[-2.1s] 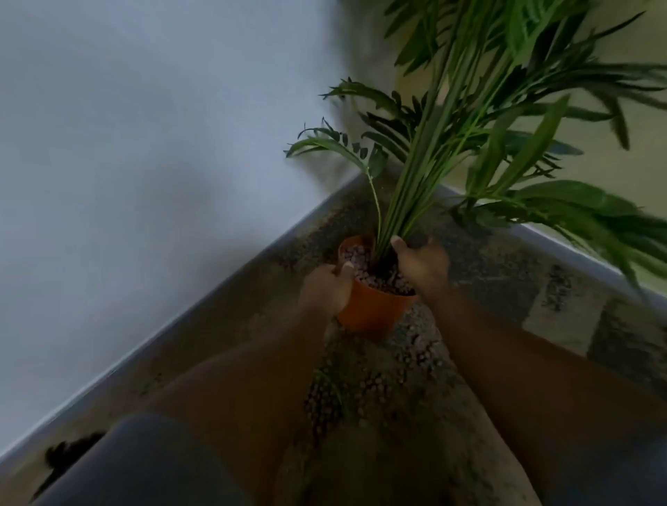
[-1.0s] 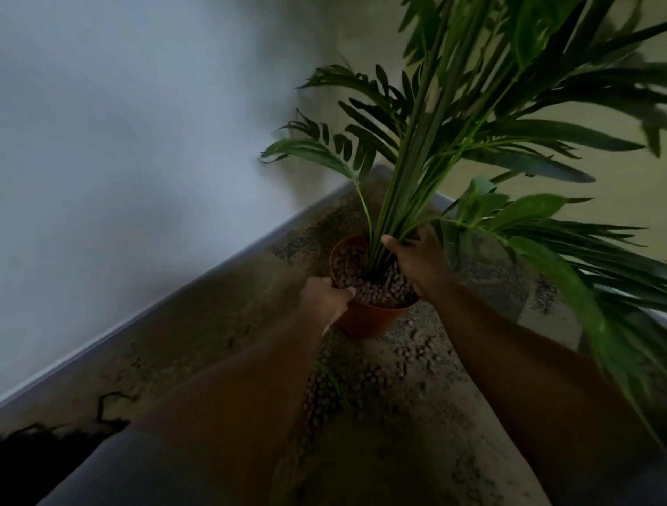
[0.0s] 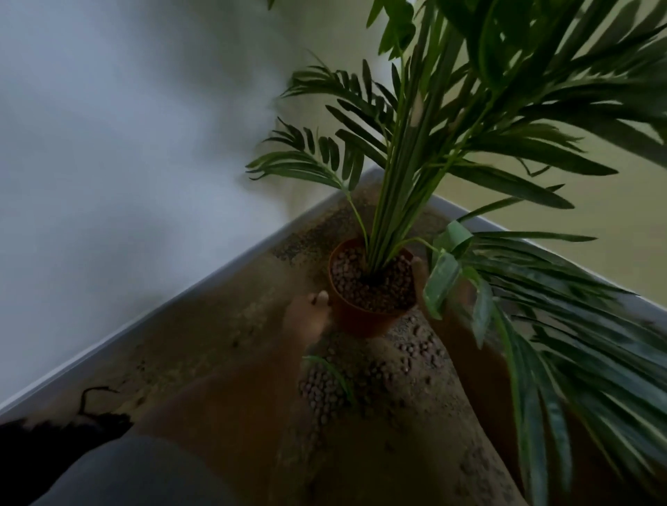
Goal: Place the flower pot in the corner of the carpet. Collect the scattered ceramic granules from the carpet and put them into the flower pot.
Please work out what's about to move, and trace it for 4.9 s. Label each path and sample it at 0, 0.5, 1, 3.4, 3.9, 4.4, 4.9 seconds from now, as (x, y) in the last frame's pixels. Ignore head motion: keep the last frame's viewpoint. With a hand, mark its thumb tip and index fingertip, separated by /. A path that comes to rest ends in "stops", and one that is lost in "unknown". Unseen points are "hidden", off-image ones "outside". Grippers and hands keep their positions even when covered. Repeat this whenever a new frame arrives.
left hand: (327, 294)/(331, 308) (334, 351)/(330, 331) (339, 354)/(335, 336) unknown

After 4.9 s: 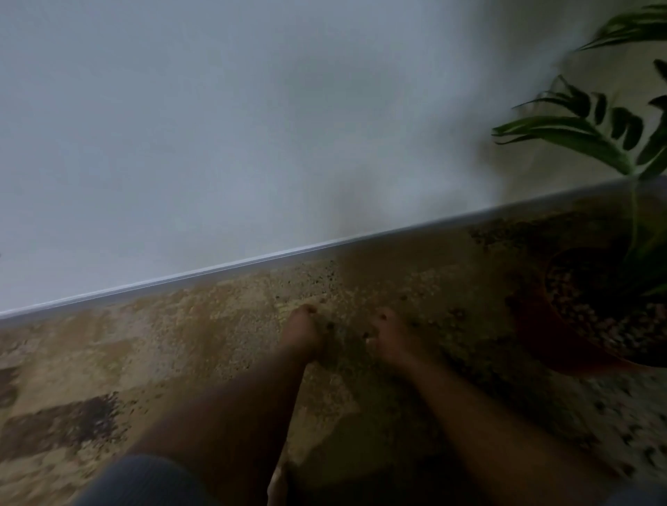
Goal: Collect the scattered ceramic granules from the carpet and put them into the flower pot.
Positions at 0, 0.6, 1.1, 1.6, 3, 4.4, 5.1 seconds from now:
handful of brown ceramic granules: hidden hidden (414, 295) (401, 295) (476, 253) hidden hidden
handful of brown ceramic granules: hidden hidden hidden hidden hidden (468, 375) (456, 337)
left hand: (321, 330)/(314, 307) (336, 310)/(336, 298) (336, 319)/(332, 315) (346, 313)/(353, 310) (442, 240)/(457, 241) (473, 304)/(477, 300) (460, 332)/(468, 329)
right hand: (369, 335)/(371, 314) (385, 311)/(379, 304) (412, 296)/(407, 296) (404, 293)/(397, 294) (476, 259)/(482, 247) (495, 329)/(489, 335) (459, 333)/(467, 336)

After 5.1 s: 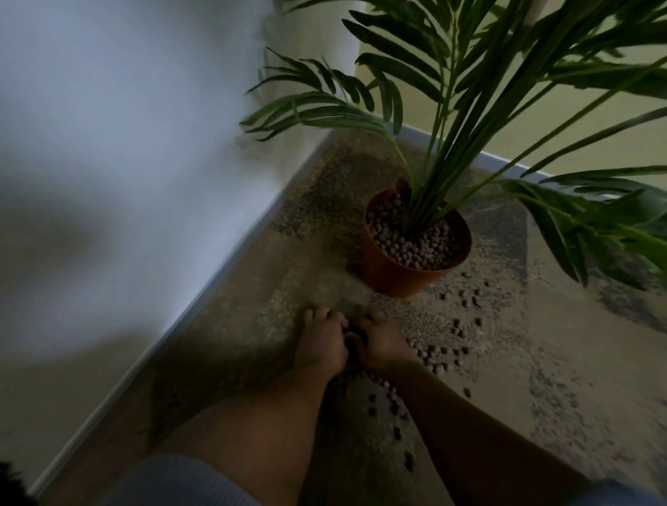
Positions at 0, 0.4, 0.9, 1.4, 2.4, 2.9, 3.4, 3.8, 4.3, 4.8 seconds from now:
handful of brown ceramic granules: (351, 342) (346, 351) (350, 347) (370, 296) hidden hidden hidden hidden hidden hidden
handful of brown ceramic granules: hidden hidden hidden (347, 389) (347, 389) (333, 378) (328, 384) (333, 378) (348, 370) (375, 320)
left hand: (345, 330)/(346, 320) (333, 344)/(328, 332) (332, 341)/(333, 344) (339, 287)/(345, 286) (339, 247)/(353, 239) (315, 369)/(318, 363) (315, 374)/(320, 375) (319, 384)/(321, 377) (333, 359)/(341, 349) (338, 298)/(355, 297)
right hand: (349, 334)/(350, 327) (346, 350)/(343, 343) (357, 333)/(352, 331) (376, 273)/(376, 267) (392, 268)/(384, 264) (331, 395)/(329, 344) (320, 388)/(316, 365) (328, 380)/(319, 371) (364, 355)/(368, 346) (391, 297)/(384, 294)

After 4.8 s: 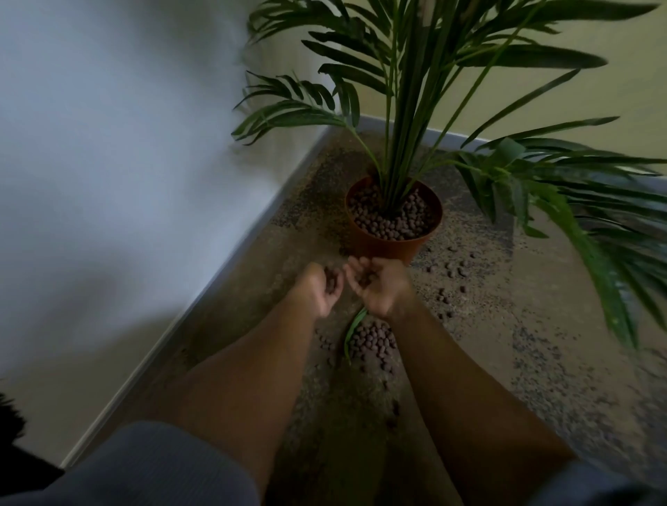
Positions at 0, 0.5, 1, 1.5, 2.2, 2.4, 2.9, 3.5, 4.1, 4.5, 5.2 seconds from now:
handful of brown ceramic granules: (349, 280) (392, 222) hidden hidden hidden hidden hidden hidden hidden hidden hidden
handful of brown ceramic granules: (367, 344) (367, 344) (367, 344) (340, 327) (329, 352) (329, 352) (322, 353) (314, 352) (312, 352) (315, 351) (320, 321)
left hand: (325, 270)/(336, 267) (367, 199)/(387, 202) (328, 232)/(341, 225) (332, 345)/(336, 330) (321, 361)/(321, 354) (320, 358)/(318, 355) (316, 357)/(311, 357) (303, 354)/(304, 358) (305, 349)/(306, 347) (308, 343)/(315, 340) (317, 306)/(330, 305)
right hand: (368, 264)/(360, 261) (426, 221)/(406, 212) (385, 231)/(374, 225) (338, 337)/(341, 332) (326, 357)/(323, 346) (328, 361)/(321, 341) (321, 359)/(317, 345) (316, 351)/(310, 339) (312, 354)/(303, 337) (310, 357)/(308, 339) (327, 309)/(323, 303)

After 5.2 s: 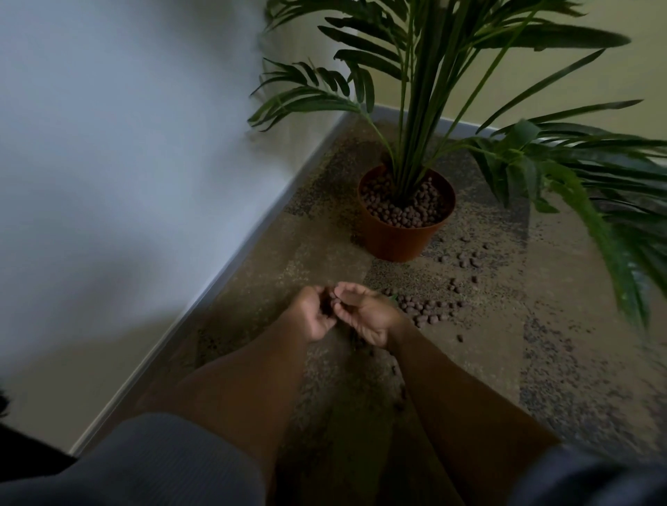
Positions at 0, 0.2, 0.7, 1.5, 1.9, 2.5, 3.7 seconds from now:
handful of brown ceramic granules: (330, 304) (339, 291) (385, 222) hidden hidden hidden hidden
handful of brown ceramic granules: hidden hidden (386, 326) (386, 326) (386, 326) (381, 332) (378, 342)
loose green leaf: (376, 305) (376, 305) (376, 305) (376, 305) (363, 308) (367, 310) (355, 303)
left hand: (328, 291)/(341, 290) (329, 281)/(339, 275) (352, 208)/(364, 200) (367, 266)/(373, 263) (379, 346)/(362, 316) (380, 364)/(369, 320) (371, 368)/(381, 321)
right hand: (338, 293)/(334, 287) (353, 283)/(350, 275) (428, 214)/(406, 212) (403, 276)/(400, 281) (407, 402)/(405, 350) (381, 353)/(397, 330) (374, 357)/(373, 335)

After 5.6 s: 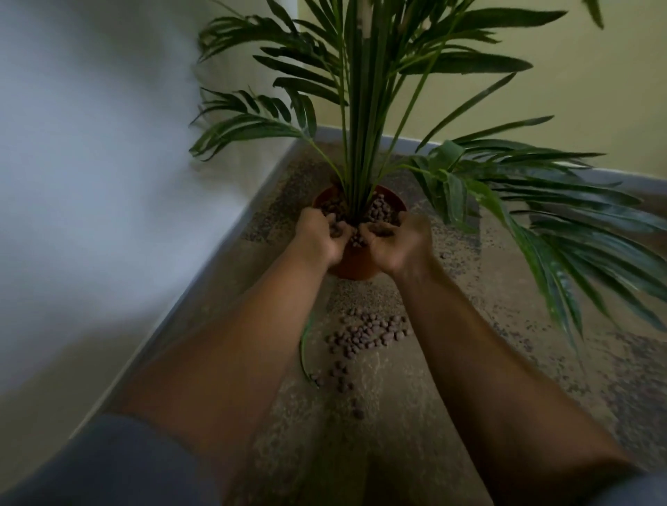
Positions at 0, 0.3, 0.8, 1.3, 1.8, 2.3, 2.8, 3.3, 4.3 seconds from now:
handful of brown ceramic granules: (365, 332) (365, 332) (365, 332) (352, 320) (349, 324) (347, 330) (345, 333) (356, 242) hidden
left hand: (323, 217)/(340, 210) (325, 207)/(339, 215) (320, 269)/(325, 262) (364, 355)/(342, 310) (359, 359)/(348, 330) (343, 345)/(340, 338) (332, 339)/(342, 335) (326, 238)/(340, 230) (326, 281)/(332, 275)
right hand: (398, 214)/(388, 215) (384, 219)/(376, 216) (363, 297)/(360, 301) (347, 319)/(348, 299) (348, 326)/(350, 323) (353, 332)/(349, 332) (366, 305)/(362, 303) (385, 221)/(364, 221) (366, 300)/(360, 308)

